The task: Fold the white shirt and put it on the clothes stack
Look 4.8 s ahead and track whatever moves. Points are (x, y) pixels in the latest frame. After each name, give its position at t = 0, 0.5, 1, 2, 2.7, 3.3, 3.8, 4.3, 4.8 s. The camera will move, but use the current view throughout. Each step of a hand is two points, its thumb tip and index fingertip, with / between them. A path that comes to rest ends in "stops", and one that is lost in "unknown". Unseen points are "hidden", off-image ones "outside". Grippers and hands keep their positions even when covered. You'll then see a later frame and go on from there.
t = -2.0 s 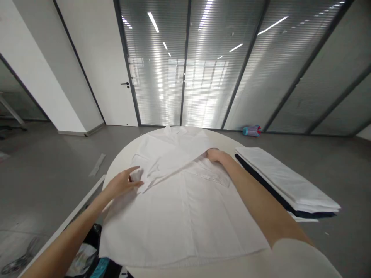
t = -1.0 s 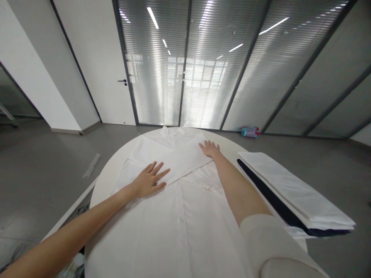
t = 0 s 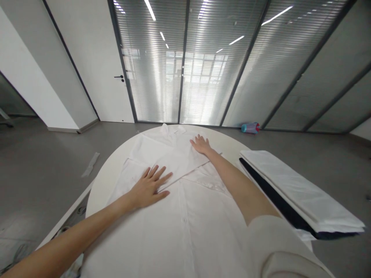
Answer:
left hand: (167, 193)/(172, 174) (168, 168)/(170, 160) (171, 180)/(167, 162) (139, 184)/(142, 169) (177, 187)/(180, 170) (171, 149)/(170, 146) (171, 134)/(169, 134) (169, 129)/(168, 126) (163, 140)/(168, 140)
right hand: (191, 140)/(195, 137) (165, 166)/(166, 156) (198, 145)/(204, 140) (200, 141)/(207, 138) (200, 147)/(204, 143) (194, 140)/(195, 138) unknown

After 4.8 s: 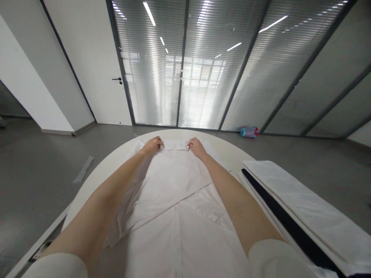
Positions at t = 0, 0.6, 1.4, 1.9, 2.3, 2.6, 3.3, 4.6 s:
left hand: (158, 147)/(163, 147) (172, 148)/(173, 142) (165, 145)/(164, 140) unknown
right hand: (190, 147)/(187, 147) (173, 146)/(174, 141) (181, 145)/(184, 141) (186, 143)/(185, 140) (184, 145)/(186, 143) (180, 145)/(183, 140) (178, 145)/(180, 139) (187, 141)/(188, 138)

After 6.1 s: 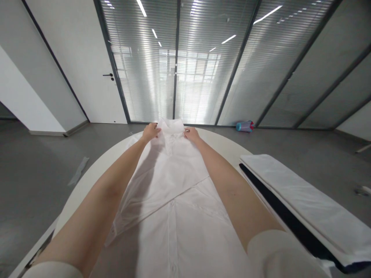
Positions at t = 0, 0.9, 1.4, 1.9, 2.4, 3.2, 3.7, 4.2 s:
white shirt: (172, 198) (172, 200) (172, 199) (172, 199) (171, 198) (178, 229) (177, 234) (175, 240)
left hand: (160, 129)/(158, 130) (160, 140)/(163, 135) (166, 147)/(168, 142) (165, 147)/(165, 141) (170, 142)/(167, 135) (118, 234)/(131, 211) outside outside
right hand: (185, 132)/(182, 132) (179, 145)/(176, 145) (181, 143)/(178, 143) (182, 144)/(180, 145) (170, 139)/(173, 135) (178, 178)/(173, 169) outside outside

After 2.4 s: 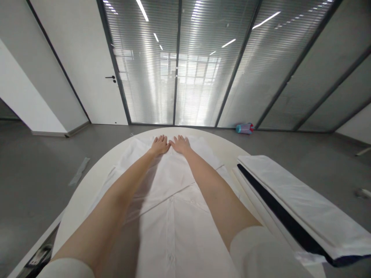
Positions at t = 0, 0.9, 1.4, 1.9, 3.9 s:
white shirt: (171, 198) (177, 225) (176, 229) (174, 235) (172, 196)
left hand: (170, 142)/(167, 136) (120, 229)/(132, 208) outside outside (267, 265)/(284, 266)
right hand: (170, 140)/(174, 136) (178, 176)/(172, 168) outside/(271, 273) outside unknown

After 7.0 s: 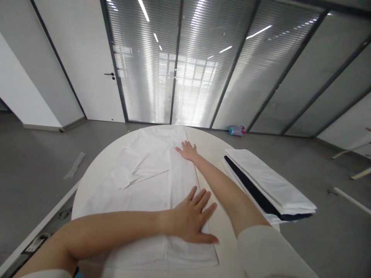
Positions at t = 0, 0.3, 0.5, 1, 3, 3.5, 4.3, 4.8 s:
white shirt: (159, 187) (156, 186) (155, 187) (155, 191) (153, 188) (153, 186) (167, 189) (167, 190)
left hand: (218, 246)/(217, 204) (218, 263)/(222, 216) (211, 263)/(221, 232) (214, 272)/(226, 258) (74, 247)/(62, 225) (102, 227)/(99, 216) (162, 254)/(174, 249) (163, 252)/(175, 253)
right hand: (175, 147)/(182, 142) (175, 142)/(182, 138) (175, 141)/(183, 137) (176, 139)/(184, 135) (125, 140)/(130, 138) (136, 131)/(139, 131) (167, 140)/(167, 140) (166, 139)/(166, 141)

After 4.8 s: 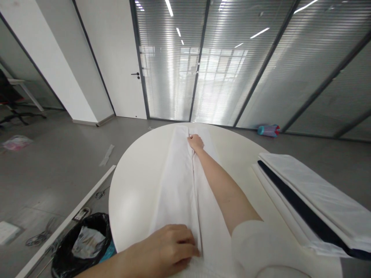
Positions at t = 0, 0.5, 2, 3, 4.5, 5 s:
white shirt: (190, 190) (194, 195) (200, 197) (199, 204) (198, 200) (198, 224)
left hand: (189, 255)/(203, 259) (199, 179)/(201, 170) (158, 261)/(172, 260) (162, 252)/(174, 241) (139, 263)/(155, 262) outside
right hand: (189, 138)/(189, 139) (202, 147)/(200, 146) outside/(234, 265) (251, 274)/(235, 248) outside outside

